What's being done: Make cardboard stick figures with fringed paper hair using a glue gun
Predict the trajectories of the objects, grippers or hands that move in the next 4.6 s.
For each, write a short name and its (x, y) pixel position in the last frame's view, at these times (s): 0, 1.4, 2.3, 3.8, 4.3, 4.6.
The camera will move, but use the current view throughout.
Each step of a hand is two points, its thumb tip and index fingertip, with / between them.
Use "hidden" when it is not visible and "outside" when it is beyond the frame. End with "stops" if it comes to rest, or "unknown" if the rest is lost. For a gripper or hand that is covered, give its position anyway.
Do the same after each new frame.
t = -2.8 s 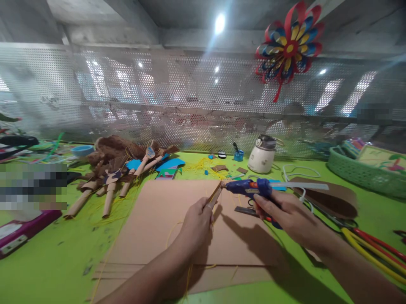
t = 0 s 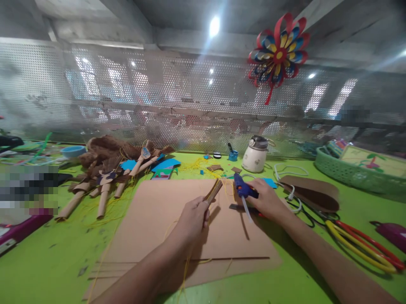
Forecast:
folded cardboard stick with yellow string: (212, 194) (227, 205) (227, 229) (210, 213) (206, 210) (203, 205)
left hand: (209, 203)/(218, 204) (226, 219)/(235, 213) (229, 213)/(235, 221) (211, 201)/(212, 203) (207, 198)/(211, 200) (203, 195)/(207, 197)
right hand: (248, 195)/(244, 188) (233, 191)/(232, 182) (230, 201)/(224, 193) (255, 202)/(245, 193) (251, 197)/(249, 191) unknown

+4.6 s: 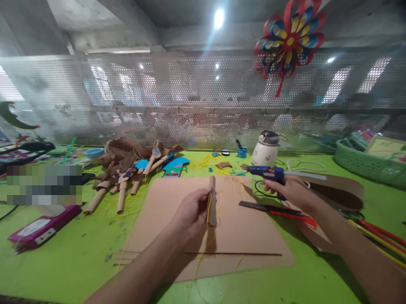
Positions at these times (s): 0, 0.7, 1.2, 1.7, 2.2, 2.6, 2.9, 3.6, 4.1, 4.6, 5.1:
blue hot glue gun: (260, 184) (267, 189) (242, 207) (239, 210) (245, 211) (253, 206) (261, 199) (266, 201) (262, 203) (262, 202) (261, 206)
folded cardboard stick with yellow string: (212, 201) (203, 187) (201, 184) (200, 184) (201, 183) (199, 184) (210, 194) (214, 207) (215, 208) (216, 209) (216, 211)
left hand: (212, 191)/(216, 193) (200, 178)/(201, 183) (195, 176)/(197, 180) (194, 177)/(196, 181) (193, 178)/(196, 180) (193, 177)/(195, 181) (205, 181)/(205, 187) (216, 194)/(216, 198) (216, 195)/(214, 201) (217, 197)/(214, 203) (218, 199)/(214, 204)

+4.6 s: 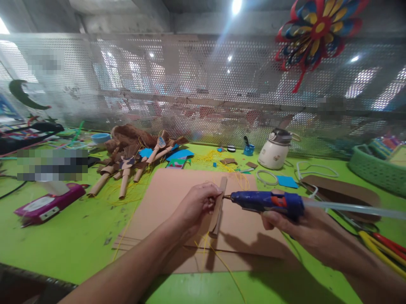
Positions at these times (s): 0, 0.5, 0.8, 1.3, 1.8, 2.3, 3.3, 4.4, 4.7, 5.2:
blue hot glue gun: (271, 203) (270, 207) (271, 205) (270, 207) (271, 205) (272, 210) (270, 210) (267, 225) (269, 216) (268, 212)
right hand: (263, 216)/(271, 229) (263, 221)/(274, 235) (264, 220)/(276, 235) (264, 222)/(273, 233) (264, 219)/(277, 236) (265, 227)/(269, 237) (263, 226)/(263, 232) (264, 244)/(257, 247) (265, 234)/(260, 237) (263, 229)/(271, 242)

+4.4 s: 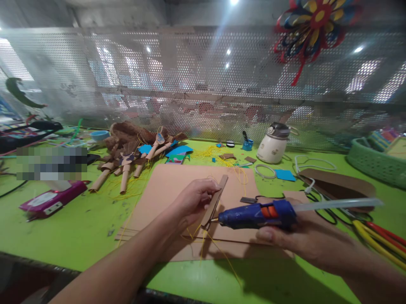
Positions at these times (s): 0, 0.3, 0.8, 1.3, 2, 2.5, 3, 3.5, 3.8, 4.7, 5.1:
blue hot glue gun: (261, 215) (263, 206) (263, 202) (262, 210) (264, 204) (270, 202) (266, 205) (265, 214) (264, 213) (261, 212) (264, 206)
right hand: (258, 232)/(252, 235) (259, 222)/(255, 226) (257, 218)/(265, 230) (259, 227)/(258, 233) (256, 218)/(260, 228) (264, 217)/(273, 235) (259, 221)/(255, 222) (260, 233)/(245, 220) (260, 235)/(245, 222) (256, 228)/(251, 231) (255, 218)/(253, 224)

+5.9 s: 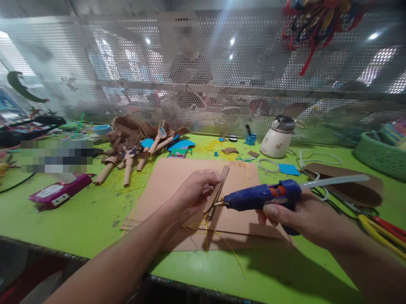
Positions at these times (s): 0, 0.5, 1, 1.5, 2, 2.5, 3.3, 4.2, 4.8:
blue hot glue gun: (267, 196) (269, 186) (270, 186) (274, 183) (288, 170) (271, 170) (257, 183) stops
folded cardboard stick with yellow string: (216, 192) (217, 193) (217, 193) (218, 195) (217, 193) (222, 187) (220, 186) (228, 191) (222, 187)
left hand: (222, 182)/(218, 183) (225, 183)/(219, 185) (225, 181)/(220, 185) (226, 182)/(221, 185) (225, 180)/(219, 183) (227, 177)/(222, 182) (225, 177)/(219, 184) (233, 181)/(228, 188) (228, 179)/(225, 183)
right hand: (260, 209)/(268, 222) (261, 196)/(267, 213) (262, 198)/(268, 212) (264, 194)/(270, 208) (276, 176)/(278, 191) (263, 175)/(270, 172) (267, 182)/(256, 174) (223, 199)/(232, 215) (234, 189)/(230, 213)

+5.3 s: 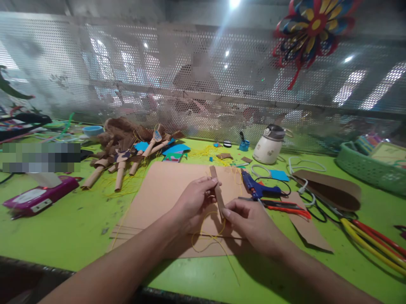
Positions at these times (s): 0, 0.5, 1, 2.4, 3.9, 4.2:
folded cardboard stick with yellow string: (218, 193) (216, 194) (215, 193) (217, 195) (212, 200) (214, 195)
left hand: (221, 181)/(220, 186) (217, 181)/(218, 186) (216, 181)/(217, 183) (216, 181)/(216, 184) (205, 176)/(207, 182) (205, 169)/(213, 177)
right hand: (221, 210)/(224, 221) (221, 210)/(221, 220) (218, 215)/(215, 214) (230, 195)/(221, 200) (219, 216)/(214, 199) (222, 210)/(218, 196)

